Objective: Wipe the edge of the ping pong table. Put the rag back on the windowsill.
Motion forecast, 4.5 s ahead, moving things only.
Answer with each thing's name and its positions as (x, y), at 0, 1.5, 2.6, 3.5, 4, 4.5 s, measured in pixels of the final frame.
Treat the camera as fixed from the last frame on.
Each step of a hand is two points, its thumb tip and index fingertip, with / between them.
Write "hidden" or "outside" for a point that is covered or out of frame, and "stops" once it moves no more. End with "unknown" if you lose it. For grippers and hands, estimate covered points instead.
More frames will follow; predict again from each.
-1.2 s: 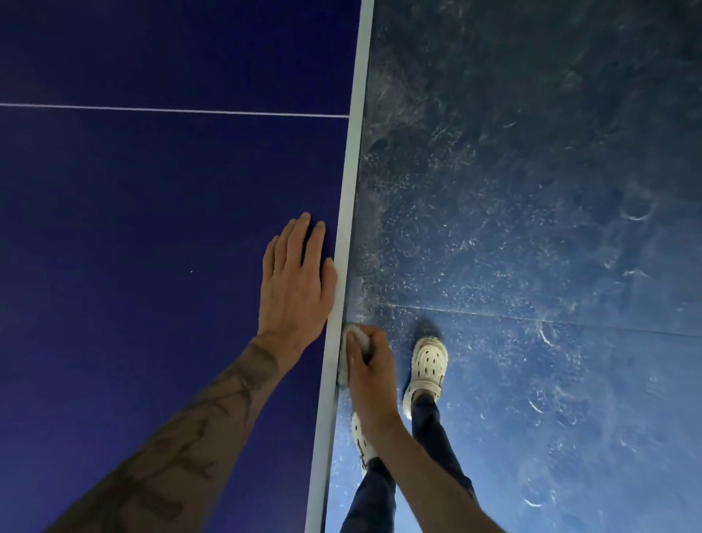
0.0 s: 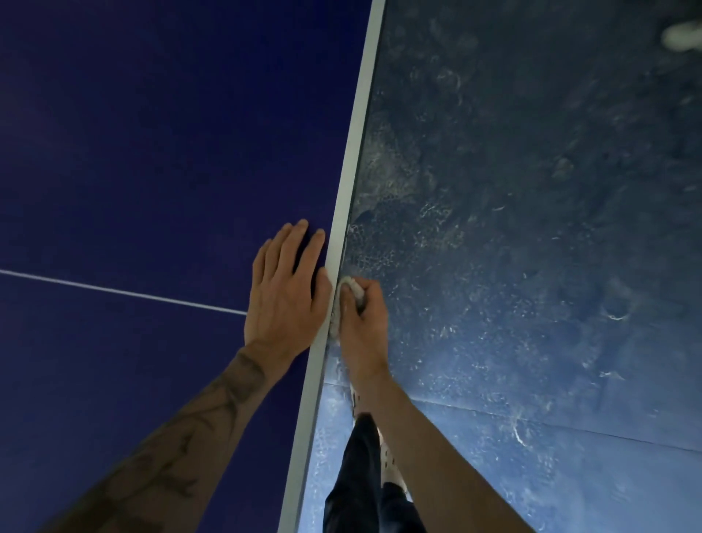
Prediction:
light gray rag: (348, 299) (378, 99) outside outside outside hidden
left hand: (315, 268)/(309, 233) (354, 96)/(346, 72) outside outside outside unknown
right hand: (347, 290)/(344, 289) (380, 85)/(377, 88) outside outside outside unknown

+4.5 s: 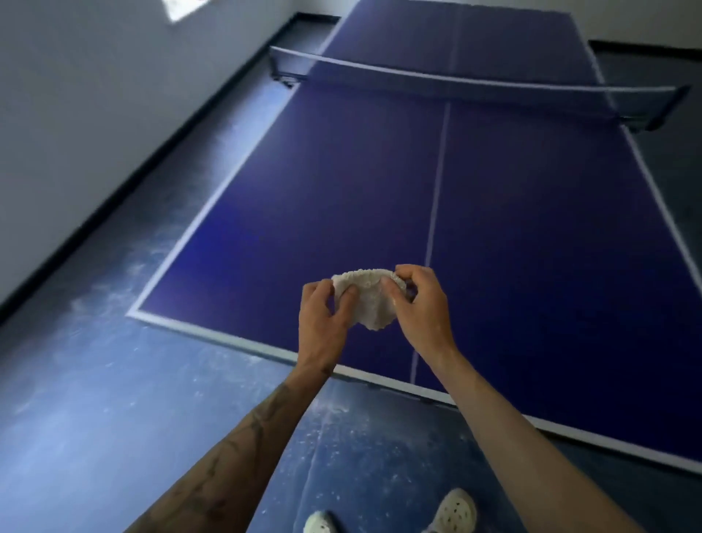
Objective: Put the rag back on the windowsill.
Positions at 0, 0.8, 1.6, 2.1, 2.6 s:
light gray rag: (370, 297) outside outside outside outside
left hand: (352, 288)/(351, 294) outside outside outside outside
right hand: (384, 279)/(389, 278) outside outside outside outside

